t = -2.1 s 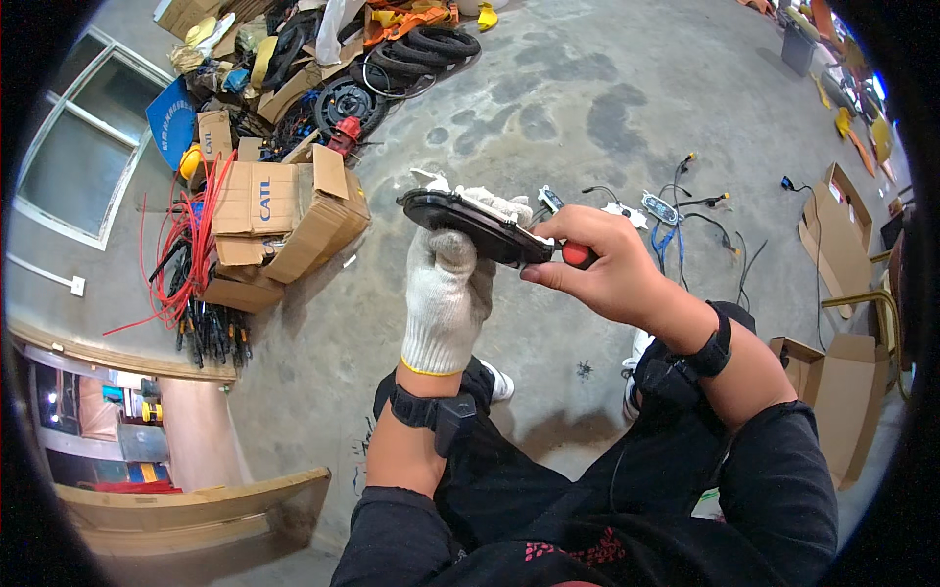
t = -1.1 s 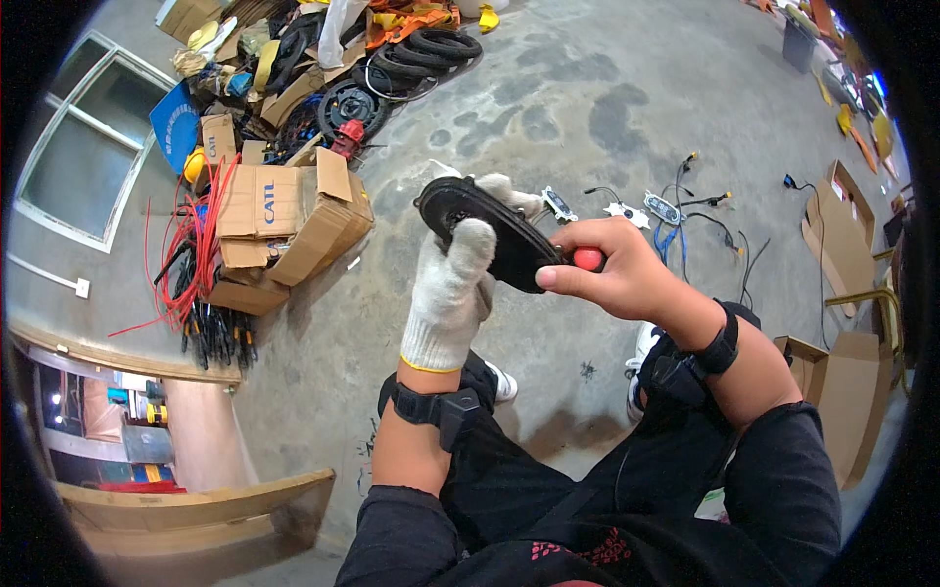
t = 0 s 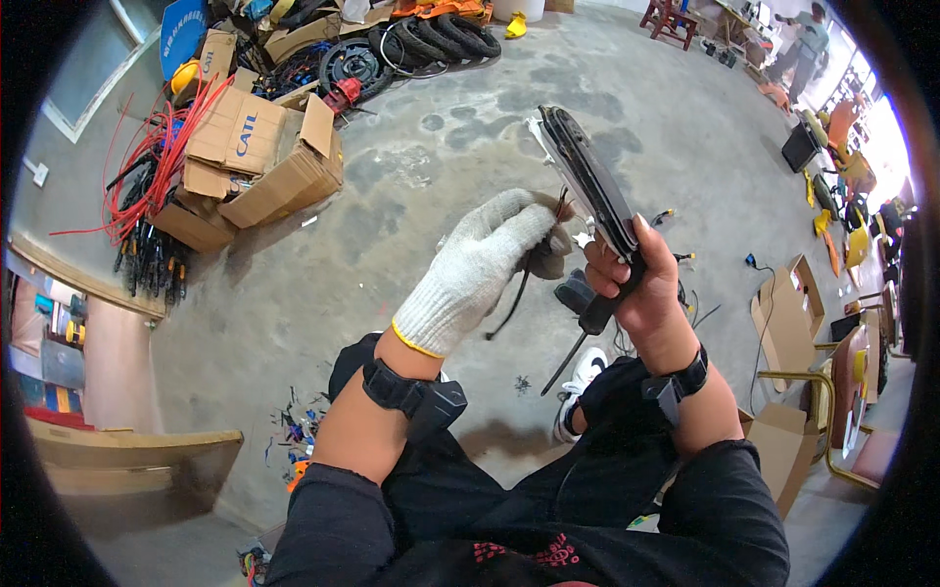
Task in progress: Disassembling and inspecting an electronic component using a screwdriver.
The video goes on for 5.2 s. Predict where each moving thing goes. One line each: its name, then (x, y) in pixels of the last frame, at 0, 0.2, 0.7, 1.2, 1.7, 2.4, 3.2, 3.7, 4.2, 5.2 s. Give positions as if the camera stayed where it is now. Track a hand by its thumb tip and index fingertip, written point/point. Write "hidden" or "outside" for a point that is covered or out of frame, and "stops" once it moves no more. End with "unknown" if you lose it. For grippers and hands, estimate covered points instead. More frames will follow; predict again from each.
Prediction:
black oval electronic component: (587, 183) (596, 182) (569, 209) (533, 238) (529, 230) (552, 278) (568, 263) (558, 272) (570, 289) (575, 274)
red and black screwdriver: (599, 313) (601, 312) (596, 320) (583, 311) (605, 247) (609, 264) (603, 289) (605, 290) (623, 297) (630, 277)
left hand: (542, 210)/(560, 213) (545, 204)/(566, 212) (518, 194)/(538, 167) (543, 211)/(546, 181) (554, 248)/(551, 206) (561, 303)/(561, 265) (565, 287)/(558, 264) (568, 292)/(569, 271) (536, 265)/(568, 252) (538, 282)/(569, 246)
right hand: (639, 216)/(610, 236) (647, 217)/(614, 233) (608, 248)/(584, 260) (560, 278)/(561, 280) (570, 241)/(576, 215) (566, 280)/(568, 252) (595, 239)/(590, 222) (582, 243)/(581, 231) (558, 318)/(580, 274) (574, 300)/(585, 257)

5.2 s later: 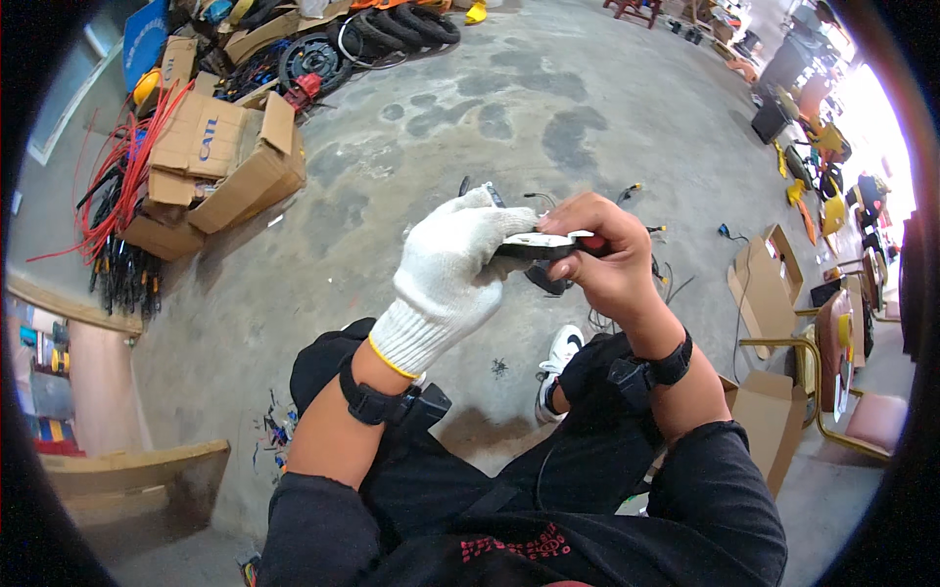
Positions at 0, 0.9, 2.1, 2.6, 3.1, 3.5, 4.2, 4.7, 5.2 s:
black oval electronic component: (535, 247) (502, 232) (484, 235) (512, 253) (528, 247) (542, 261) (513, 376) (490, 431) (480, 404)
red and black screwdriver: (593, 245) (555, 251) (562, 288) (559, 277) (575, 269) (589, 276) hidden hidden hidden
left hand: (498, 258)/(526, 217) (523, 261)/(505, 224) (503, 209)/(502, 205) (544, 244)/(539, 237) (553, 280)/(538, 258) (549, 289)/(533, 258) (530, 408)/(524, 378) (509, 447)/(499, 429) (498, 414)/(490, 396)
right hand: (535, 272)/(544, 228) (510, 243)/(513, 208) (529, 207)/(518, 216) (540, 200)/(525, 208) (541, 243)/(531, 212) (552, 270)/(549, 240) (525, 385)/(525, 358) (493, 445)/(488, 422) (482, 424)/(476, 403)

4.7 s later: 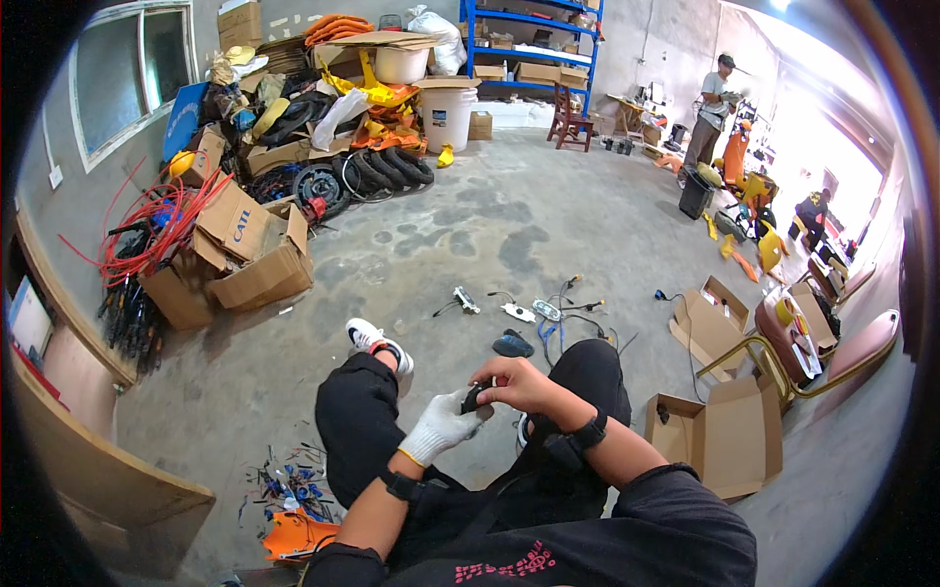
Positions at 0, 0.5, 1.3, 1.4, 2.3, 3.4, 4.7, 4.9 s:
black oval electronic component: (476, 398) (467, 406) (415, 396) (415, 396) (412, 385) (436, 395) (452, 398) (448, 401)
left hand: (492, 413)/(483, 410) (482, 416)/(474, 410) (421, 384)/(418, 383) (421, 382)/(417, 382) (418, 374)/(416, 374) (445, 393)/(442, 393) (457, 403)/(450, 391) (459, 408)/(451, 398)
right hand: (479, 401)/(473, 383) (470, 412)/(463, 398) (469, 407)/(479, 407) (472, 412)/(483, 409) (482, 426)/(491, 422) (460, 357)/(462, 359) (456, 390)/(456, 381) (455, 394)/(451, 387)

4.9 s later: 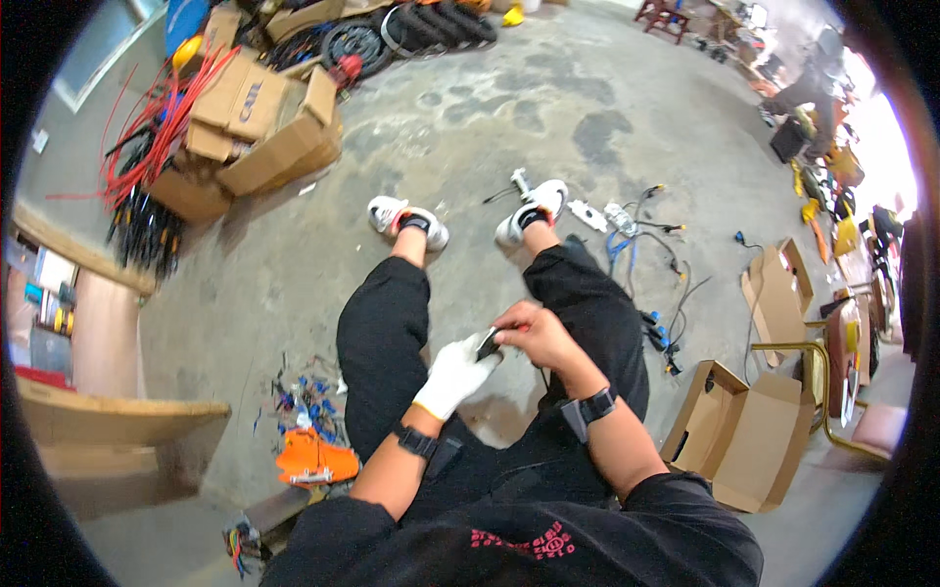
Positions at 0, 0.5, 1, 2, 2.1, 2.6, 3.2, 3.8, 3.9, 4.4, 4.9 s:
black oval electronic component: (488, 345) (485, 351) (486, 363) (464, 346) (464, 347) (463, 347) (466, 349) (461, 342) stops
red and black screwdriver: hidden hidden hidden (539, 324) (535, 326) (542, 295) (534, 296) stops
left hand: (500, 356)/(493, 338) (500, 359)/(495, 350) (506, 357)/(504, 337) (474, 333)/(459, 306) (472, 332)/(456, 306) (474, 336)/(458, 309) (479, 339)/(465, 311) (477, 341)/(466, 313) (471, 340)/(462, 311) (464, 340)/(457, 313) (474, 346)/(468, 318)
right hand: (497, 339)/(494, 327) (490, 338)/(487, 326) (483, 335)/(478, 331) (577, 275)/(565, 287) (573, 278)/(563, 291) (555, 274)/(565, 263) (552, 276)/(565, 267) (556, 275)/(564, 264) (550, 283)/(553, 261) (561, 276)/(551, 265) (565, 279)/(566, 250)

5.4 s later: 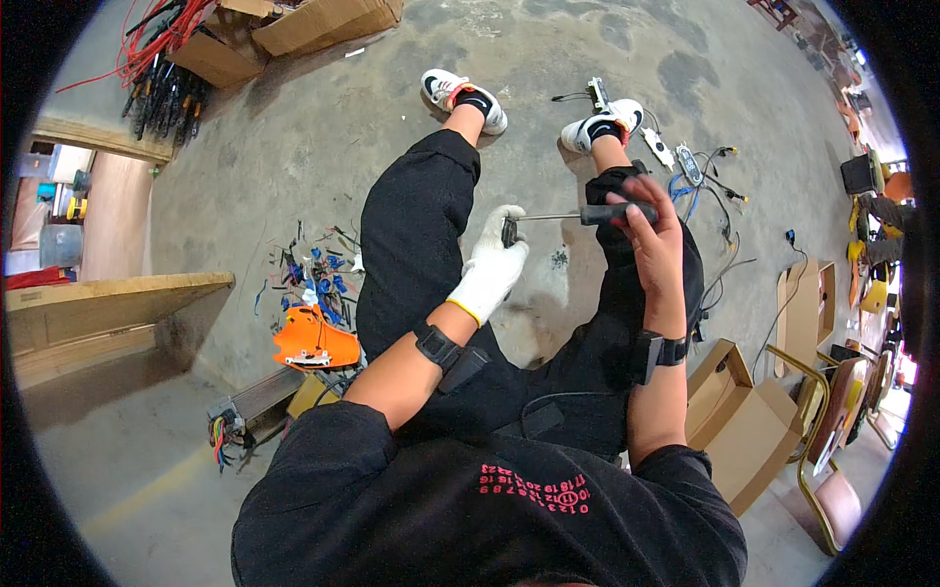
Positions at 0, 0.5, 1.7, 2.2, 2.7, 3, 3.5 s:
black oval electronic component: (510, 238) (508, 238) (506, 250) (498, 265) (498, 258) (500, 248) (501, 248)
right hand: (648, 202)/(643, 181) (630, 197)/(621, 194) (622, 222)/(629, 185) (603, 221)/(606, 199) (606, 220)/(617, 187) (608, 212)/(613, 203) (618, 207)/(617, 205)

